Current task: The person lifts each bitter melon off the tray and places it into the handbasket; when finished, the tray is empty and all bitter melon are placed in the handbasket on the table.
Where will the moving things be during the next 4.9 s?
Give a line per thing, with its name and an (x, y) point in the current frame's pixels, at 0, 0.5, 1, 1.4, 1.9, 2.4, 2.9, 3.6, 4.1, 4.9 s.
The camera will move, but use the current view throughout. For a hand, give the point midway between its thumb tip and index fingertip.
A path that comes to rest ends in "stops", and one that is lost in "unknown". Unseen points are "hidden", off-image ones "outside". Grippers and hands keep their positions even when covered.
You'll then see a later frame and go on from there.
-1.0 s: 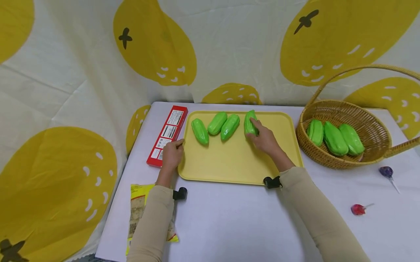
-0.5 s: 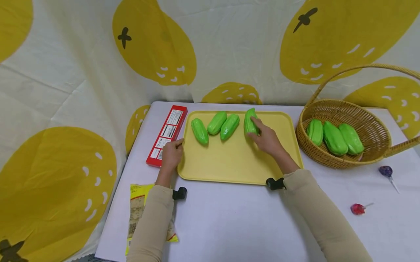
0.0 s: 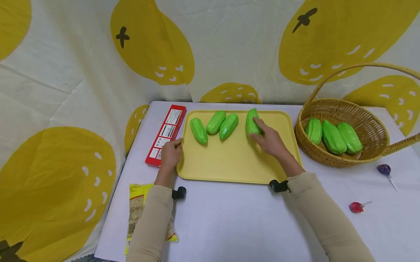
green bitter melon: (252, 122) (262, 119) (273, 118) (286, 118) (302, 119) (310, 119) (315, 119) (313, 120) stops
right hand: (258, 125) (267, 122) (277, 122) (290, 122) (307, 123) (316, 121) (320, 119) (319, 120) (317, 120) (316, 122)

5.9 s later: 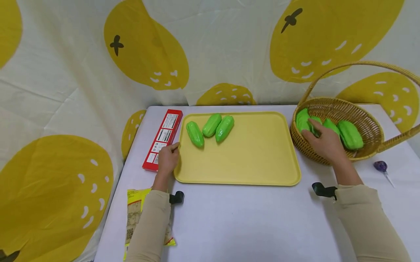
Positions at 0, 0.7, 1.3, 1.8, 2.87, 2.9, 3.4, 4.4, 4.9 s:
right hand: (312, 123) (315, 119) (308, 118) (298, 119) (268, 123) (267, 123) (252, 128) (230, 126) (225, 125)

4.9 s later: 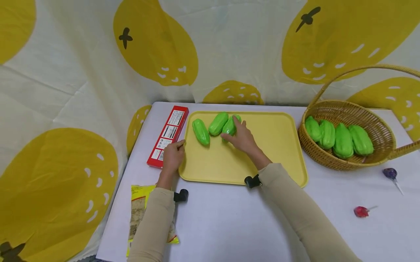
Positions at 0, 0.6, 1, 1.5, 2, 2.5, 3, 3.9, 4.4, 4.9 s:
green bitter melon: (230, 126) (230, 126) (229, 127) (228, 127) (228, 127) (227, 128) (229, 128) (233, 125) (238, 124) (247, 121)
right hand: (232, 125) (231, 127) (230, 130) (229, 130) (232, 131) (236, 132) (240, 132) (244, 130) (250, 130) (258, 128)

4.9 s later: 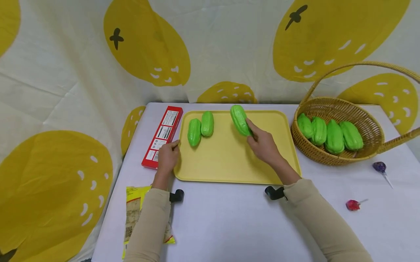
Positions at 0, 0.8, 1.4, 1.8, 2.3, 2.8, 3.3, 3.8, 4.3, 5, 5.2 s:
green bitter melon: (240, 120) (261, 117) (289, 116) (305, 114) (323, 117) (336, 120) (342, 124) stops
right hand: (252, 126) (273, 125) (302, 123) (318, 122) (336, 124) (350, 126) (356, 129) (358, 130) stops

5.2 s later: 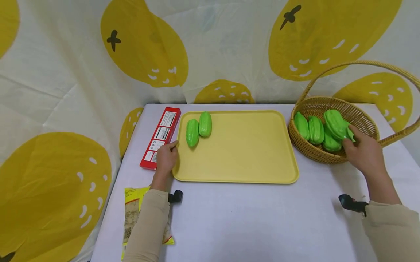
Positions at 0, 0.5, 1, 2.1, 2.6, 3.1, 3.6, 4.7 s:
right hand: (355, 130) (355, 128) (350, 120) (300, 122) (288, 122) (272, 123) (251, 125) (219, 128)

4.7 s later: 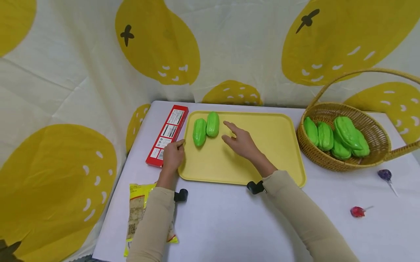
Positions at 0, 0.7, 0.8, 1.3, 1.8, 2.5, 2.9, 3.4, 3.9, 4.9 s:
green bitter melon: (213, 124) (212, 124) (212, 124) (212, 123) (212, 123) (213, 123) (211, 123) (216, 123) (222, 124) (239, 125)
right hand: (228, 129) (218, 126) (216, 126) (213, 126) (213, 126) (216, 126) (214, 127) (219, 128) (226, 130) (245, 132)

